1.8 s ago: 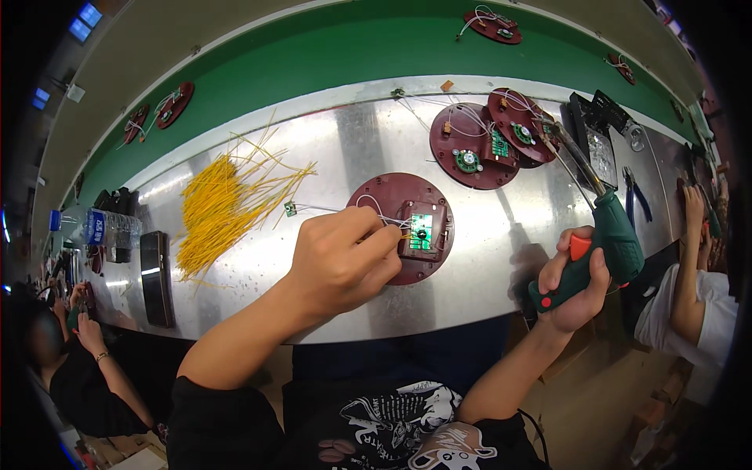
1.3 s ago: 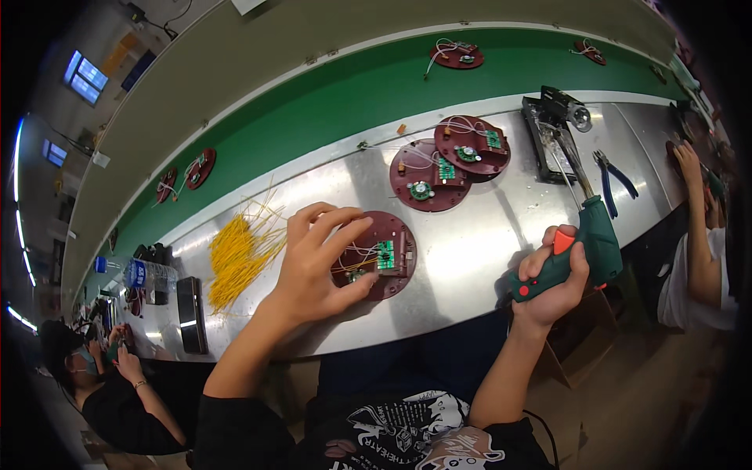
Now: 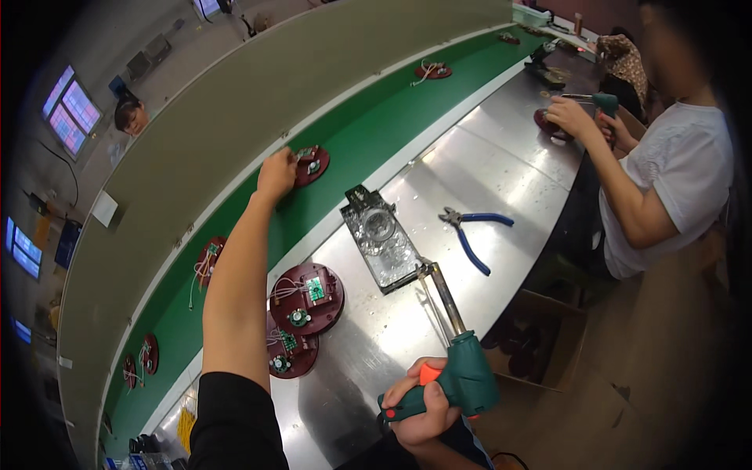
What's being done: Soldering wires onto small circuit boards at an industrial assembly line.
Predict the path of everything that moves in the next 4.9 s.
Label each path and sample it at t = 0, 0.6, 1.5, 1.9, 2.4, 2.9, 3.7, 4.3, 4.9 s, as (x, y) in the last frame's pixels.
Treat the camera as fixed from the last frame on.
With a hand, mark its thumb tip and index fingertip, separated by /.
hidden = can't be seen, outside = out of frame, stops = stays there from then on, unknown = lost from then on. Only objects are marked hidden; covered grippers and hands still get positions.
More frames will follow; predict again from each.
green soldering gun: (463, 371) (473, 355) (413, 369) (409, 359) (398, 357) (390, 418) (391, 456) (399, 444) (404, 445)
maroon disc with circuit board: (308, 166) (224, 298) (285, 429) stops
thin yellow wires: hidden hidden hidden hidden (193, 414) (252, 437) (285, 431) stops
left hand: (296, 161)/(293, 158) (194, 291)/(199, 273) (203, 409)/(201, 406) (209, 415)/(211, 414) (191, 415)/(189, 414) (243, 444)/(234, 436) (282, 439)/(275, 434) stops
right hand: (436, 386)/(431, 362) (445, 361)/(432, 352) (400, 384)/(381, 365) (404, 375)/(383, 355) (397, 376)/(377, 356) (385, 444)/(371, 405) outside/(387, 457) outside/(397, 445) outside/(394, 440)

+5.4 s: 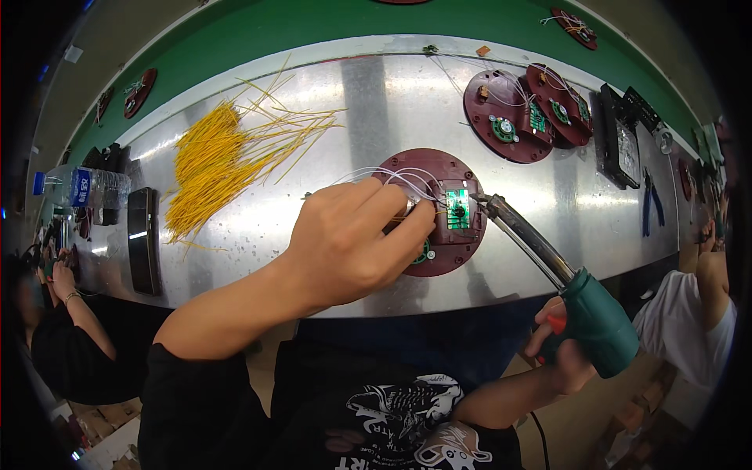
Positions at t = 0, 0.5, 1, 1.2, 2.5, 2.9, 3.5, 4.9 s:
green soldering gun: (593, 315) (599, 318) (582, 321) (578, 318) (645, 239) (638, 231) (644, 251) (635, 285)
thin yellow wires: (437, 208) (400, 214) (439, 214) (438, 216) (435, 217) (432, 214) (419, 213) hidden
left hand: (406, 232)/(416, 212) (375, 195)/(388, 167) (405, 227)/(424, 215) (408, 235)/(427, 211) (407, 241)/(430, 216) (407, 237)/(430, 217) (432, 228)/(448, 187) outside
right hand: (569, 346)/(556, 302) (574, 350)/(565, 297) (557, 348)/(553, 300) (552, 347)/(549, 303) (636, 252)/(612, 222) (630, 242)/(605, 214) (635, 255)/(619, 227) (626, 273)/(617, 248)

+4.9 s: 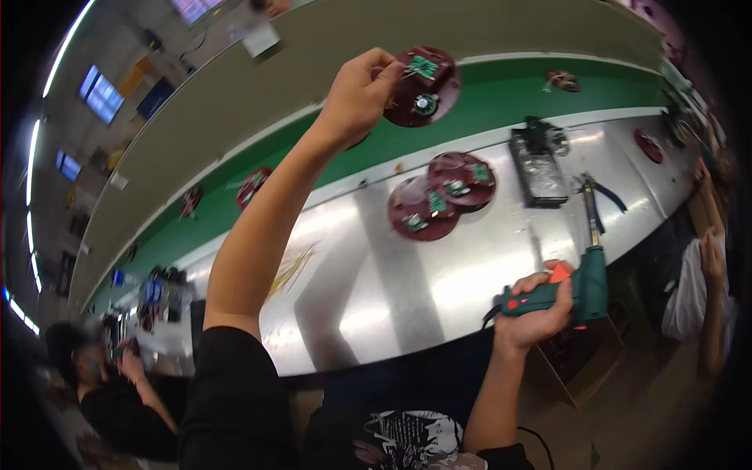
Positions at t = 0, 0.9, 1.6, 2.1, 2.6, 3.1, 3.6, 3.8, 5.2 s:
green soldering gun: (587, 286) (594, 274) (593, 268) (569, 259) (503, 330) (500, 327) (497, 321) (498, 312) (518, 302)
maroon disc with circuit board: (419, 86) (364, 295) stops
thin yellow wires: hidden hidden (259, 268) (302, 261) (368, 298) (372, 295) (372, 294) (372, 295) (353, 288)
left hand: (400, 70)/(401, 78) (338, 284)/(335, 276) (255, 265)/(253, 263) (295, 267)/(293, 263) (361, 304)/(356, 303) (363, 305)/(360, 299) (362, 304)/(361, 299) (362, 305)/(360, 298) (343, 301)/(340, 291)
right hand: (570, 281)/(553, 263) (583, 270)/(563, 252) (579, 267)/(558, 251) (559, 275)/(536, 255) (482, 361)/(483, 328) (478, 363)/(480, 325) (478, 361)/(477, 323) (482, 349)/(480, 317) (497, 341)/(496, 305)

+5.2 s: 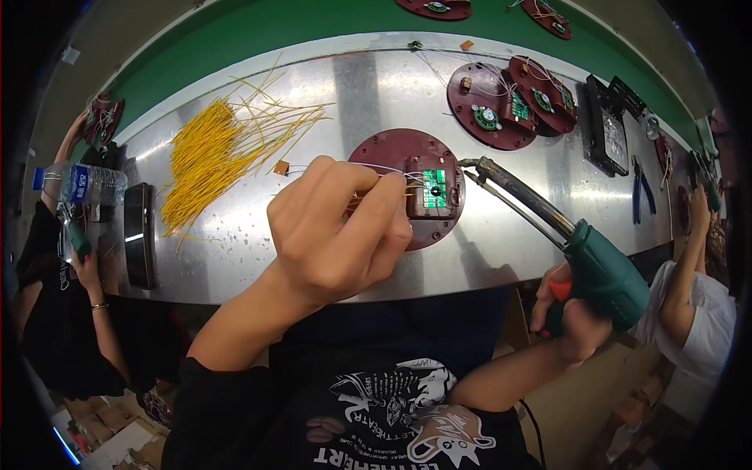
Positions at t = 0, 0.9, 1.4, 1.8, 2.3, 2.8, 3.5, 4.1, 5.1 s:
green soldering gun: (602, 270) (596, 286) (576, 297) (574, 290) (576, 290) (574, 289) (585, 291) (589, 290) (583, 302)
thin yellow wires: (411, 186) (418, 193) (420, 195) stops
left hand: (386, 201)/(390, 184) (399, 208)/(403, 193) (396, 212)/(406, 195) unknown
right hand: (576, 307)/(566, 260) (567, 323)/(557, 272) (542, 332)/(554, 277) (549, 330)/(545, 276) (549, 329)/(547, 274) (542, 325)/(549, 270) (554, 331)/(549, 278) (560, 328)/(553, 277) (551, 338)/(545, 283)

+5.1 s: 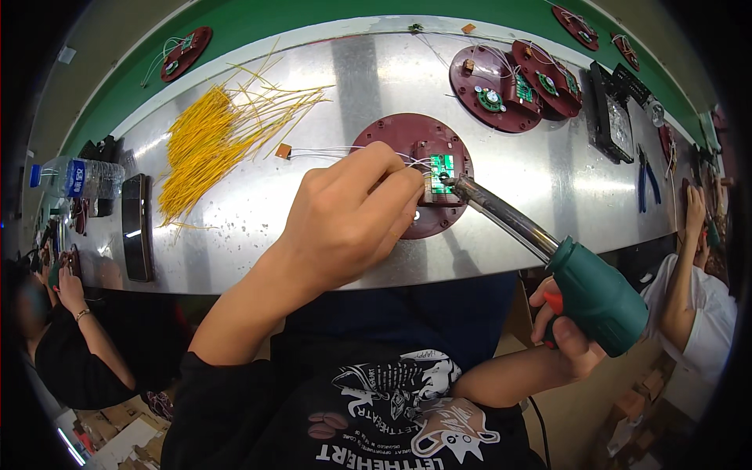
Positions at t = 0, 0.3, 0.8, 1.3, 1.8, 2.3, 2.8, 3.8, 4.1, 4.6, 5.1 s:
green soldering gun: (592, 289) (587, 284) (583, 278) (588, 268) (611, 274) (614, 265) (615, 265) (655, 322) (642, 335) (657, 325) (661, 325)
maroon disc with circuit board: (411, 175) (411, 175) (411, 175) (411, 175) (411, 175) (411, 175) (419, 176) outside outside stops
maroon disc with circuit board: (576, 28) (576, 28) (576, 28) (576, 28) (576, 28) (576, 28) (576, 28) (576, 28) (576, 28) (673, 81) hidden
thin yellow wires: (425, 179) (427, 180) (429, 181) (428, 180) (430, 178) (426, 179) (402, 183) hidden hidden hidden outside
left hand: (405, 193)/(416, 179) (407, 196)/(415, 183) (404, 198)/(414, 181) (404, 199)/(415, 182) (404, 198)/(414, 179) (398, 201)/(414, 182) (410, 187)/(397, 170) outside outside (623, 64)/(616, 54) outside
right hand: (561, 326)/(553, 269) (558, 322)/(554, 266) (556, 315)/(552, 263) (567, 307)/(551, 271) (589, 307)/(576, 253) (593, 297)/(584, 244) (594, 295)/(584, 251) (647, 323)/(646, 294) (636, 332)/(638, 309) (650, 325)/(651, 304) (654, 325)/(659, 295)

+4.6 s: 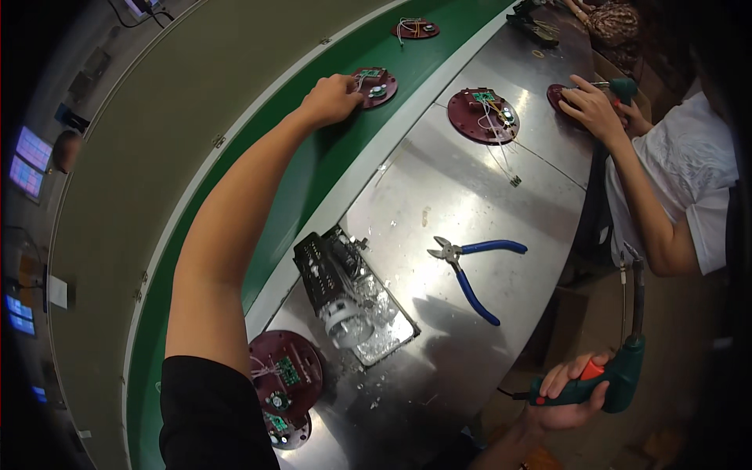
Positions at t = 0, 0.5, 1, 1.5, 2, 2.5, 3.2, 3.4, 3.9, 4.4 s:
green soldering gun: (620, 370) (610, 397) (579, 453) outside outside outside outside outside outside outside
maroon disc with circuit board: (371, 87) (175, 257) (286, 460) (294, 469) outside stops
left hand: (363, 98)/(352, 95) (128, 281)/(128, 272) outside outside outside outside outside unknown
right hand: (607, 382)/(599, 357) (599, 404)/(584, 380) (568, 455)/(538, 445) outside outside outside outside outside stops

